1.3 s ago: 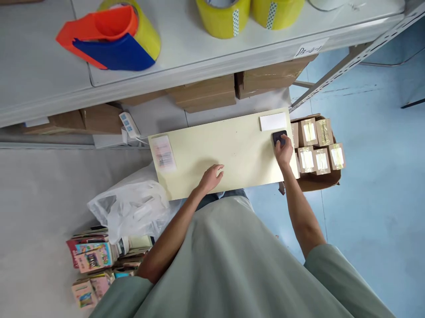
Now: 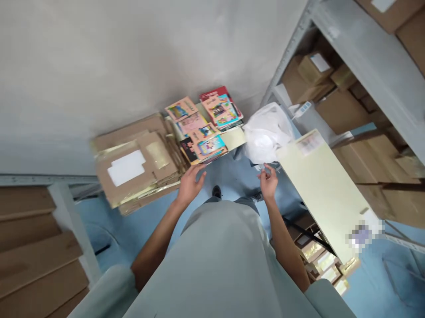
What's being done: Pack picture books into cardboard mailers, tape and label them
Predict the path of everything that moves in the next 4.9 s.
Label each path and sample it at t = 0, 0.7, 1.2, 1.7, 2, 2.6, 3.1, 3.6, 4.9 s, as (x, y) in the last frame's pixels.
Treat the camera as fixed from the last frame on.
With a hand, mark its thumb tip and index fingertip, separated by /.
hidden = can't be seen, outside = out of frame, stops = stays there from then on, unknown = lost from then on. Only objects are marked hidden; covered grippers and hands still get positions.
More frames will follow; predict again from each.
small brown cardboard box with white labels: (129, 170) (115, 176) (66, 139) (231, 120) (323, 158) (389, 194) (370, 182) (375, 187) (358, 192)
left hand: (204, 172)/(207, 166) (170, 178)/(172, 168) (68, 148)/(87, 147) (199, 104)/(208, 107) (282, 131)/(283, 129) (353, 173)/(343, 164) (340, 172)/(335, 168) (354, 170)/(335, 169) (339, 182)/(328, 170)
right hand: (263, 168)/(263, 164) (218, 166)/(220, 164) (202, 163)/(204, 162) (252, 163)/(248, 164) (308, 187)/(301, 183) (375, 215)/(362, 212) (360, 201)/(364, 199) (373, 202)/(362, 199) (366, 203)/(356, 198)

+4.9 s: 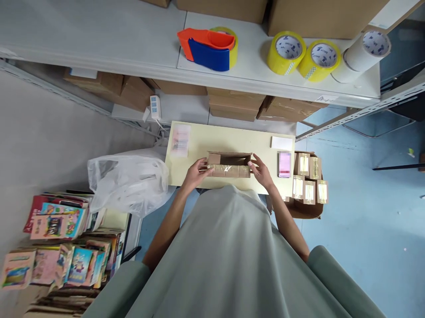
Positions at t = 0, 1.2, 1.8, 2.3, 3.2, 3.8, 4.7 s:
orange and blue tape dispenser: (209, 49) (209, 49) (209, 49) (209, 49) (206, 47) (206, 58) (213, 168)
left hand: (214, 168)/(208, 157) (212, 166)/(210, 168) (211, 165)/(210, 164) (211, 163)/(209, 163) (191, 96)/(199, 95) (169, 110)/(173, 101) (165, 161)/(173, 159)
right hand: (248, 162)/(251, 152) (246, 164)/(246, 159) (248, 164)/(246, 162) (248, 165)/(247, 163) (198, 58)/(208, 43) (196, 68)/(213, 53) (204, 185)/(218, 161)

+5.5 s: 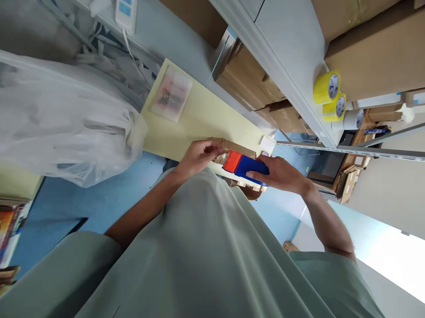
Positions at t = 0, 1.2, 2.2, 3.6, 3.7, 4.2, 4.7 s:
orange and blue tape dispenser: (246, 166) (241, 159) (244, 166) (246, 166) (249, 166) (272, 174) (257, 167)
left hand: (226, 148)/(221, 151) (215, 147)/(213, 142) (222, 159)/(227, 152) (221, 148)/(217, 148) (221, 146)/(218, 147) (211, 141)/(208, 141) (214, 143)/(209, 144)
right hand: (246, 173)/(256, 171) (236, 161)/(252, 165) (240, 171)/(255, 172) (246, 168)/(248, 167) (249, 169)/(251, 169) (272, 175)/(277, 181) (257, 169)/(259, 171)

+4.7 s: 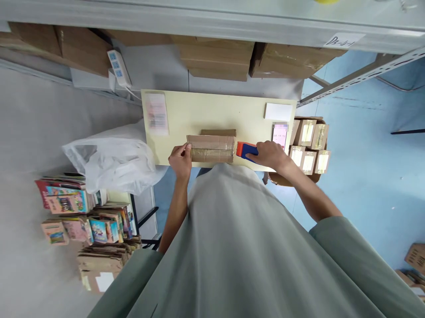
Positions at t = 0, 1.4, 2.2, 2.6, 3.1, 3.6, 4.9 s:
small brown cardboard box with white labels: (211, 148) (195, 148) (195, 148) (199, 145) (202, 144) (209, 132) (218, 137)
orange and blue tape dispenser: (251, 152) (210, 94) outside stops
left hand: (188, 143)/(190, 144) (162, 101)/(168, 91) (148, 111)/(150, 99) (187, 148)/(186, 146) (184, 143)/(188, 146) (188, 149)/(192, 145) (197, 152)/(186, 136)
right hand: (249, 155)/(258, 155) (212, 107)/(230, 103) (174, 25)/outside (218, 146)/(225, 146) (222, 139)/(223, 150) (232, 149)/(231, 148) (236, 153)/(237, 149)

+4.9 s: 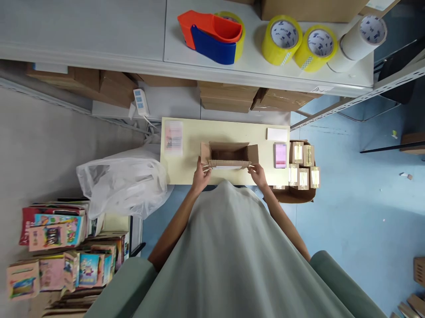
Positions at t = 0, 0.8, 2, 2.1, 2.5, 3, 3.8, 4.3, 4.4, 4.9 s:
pink booklet in translucent white sleeve: (174, 139) (174, 139) (174, 139) (174, 139) (174, 134) (175, 137) (217, 153) (233, 153) (235, 154) (231, 158)
left hand: (211, 168)/(201, 155) (222, 171)/(226, 169) (213, 171)/(212, 159) (209, 168)/(210, 158) (180, 143)/(172, 140) (179, 142)/(169, 141) (212, 163)/(201, 161) (233, 159)/(234, 138) (230, 158)/(235, 148) (216, 157)/(224, 152)
right hand: (247, 167)/(247, 164) (244, 163)/(236, 159) (245, 153)/(240, 147) (244, 156)/(240, 150) (238, 167)/(237, 162) (237, 174)/(238, 171) (219, 157)/(218, 156) (245, 154)/(237, 152) stops

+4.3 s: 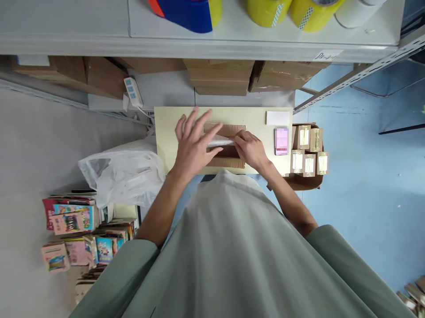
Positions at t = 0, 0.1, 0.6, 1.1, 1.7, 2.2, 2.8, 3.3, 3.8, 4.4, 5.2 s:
pink booklet in translucent white sleeve: (221, 141) (224, 143) (222, 146) (224, 150) (219, 146) (219, 146) (219, 146) hidden hidden hidden hidden
left hand: (222, 148)/(221, 124) (221, 147)/(226, 136) (209, 146)/(218, 140) (215, 151)/(221, 152) (196, 150)/(187, 138) (222, 171)/(213, 144) (216, 149)/(200, 127) (210, 155)/(209, 144) (204, 149)/(203, 146) (192, 132)/(194, 129) (117, 92)/(130, 89)
right hand: (238, 142)/(230, 140) (235, 141)/(228, 140) (238, 144)/(231, 143) (237, 149)/(232, 150) (254, 148)/(259, 143) (227, 170)/(233, 145) (237, 146)/(246, 129) (239, 151)/(242, 145) (237, 148)/(238, 147) (225, 127)/(228, 122) (181, 28)/(198, 1)

